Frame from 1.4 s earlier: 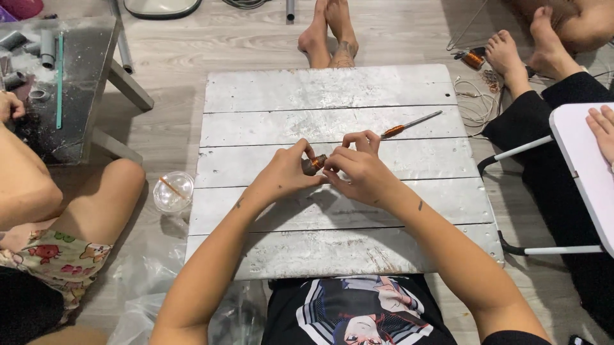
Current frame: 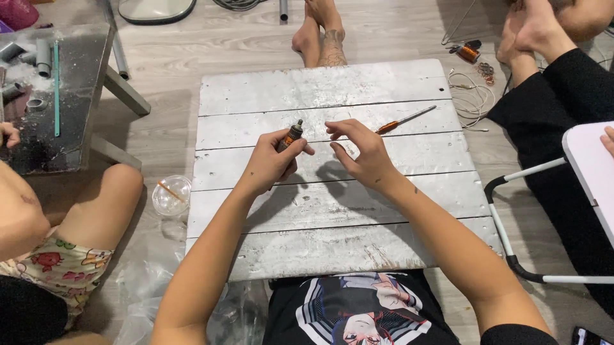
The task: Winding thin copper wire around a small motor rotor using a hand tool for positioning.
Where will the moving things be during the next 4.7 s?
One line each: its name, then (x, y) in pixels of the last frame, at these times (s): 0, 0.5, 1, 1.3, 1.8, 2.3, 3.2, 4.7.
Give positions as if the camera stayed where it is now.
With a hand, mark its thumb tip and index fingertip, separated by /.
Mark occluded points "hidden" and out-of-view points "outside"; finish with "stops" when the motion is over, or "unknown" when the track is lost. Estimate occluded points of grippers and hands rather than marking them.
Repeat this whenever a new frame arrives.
small motor rotor with copper windings: (290, 139) (291, 139) (297, 142) (305, 147) (303, 145) (303, 145) (298, 141) (299, 141)
left hand: (305, 139)/(304, 152) (303, 136)/(301, 148) (306, 139)/(305, 149) (315, 148)/(314, 158) (312, 146)/(312, 156) (315, 149)/(314, 163) (309, 145)/(309, 158) (311, 143)/(307, 158)
right hand: (331, 142)/(325, 123) (333, 142)/(325, 133) (364, 123)/(358, 118) (345, 129)/(339, 104) (400, 94)/(396, 80) (487, 74)/(492, 41) (541, 66)/(535, 94) (578, 65)/(533, 62)

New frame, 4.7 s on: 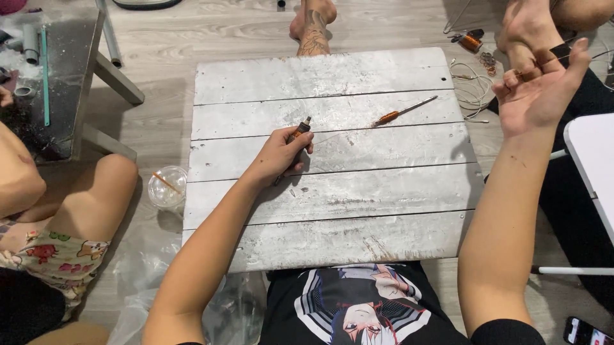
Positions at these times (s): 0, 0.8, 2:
thin copper wire strand: (422, 103) (429, 105) (524, 105)
right hand: (588, 55)/(541, 52) (597, 68)/(583, 52) outside/(606, 72)

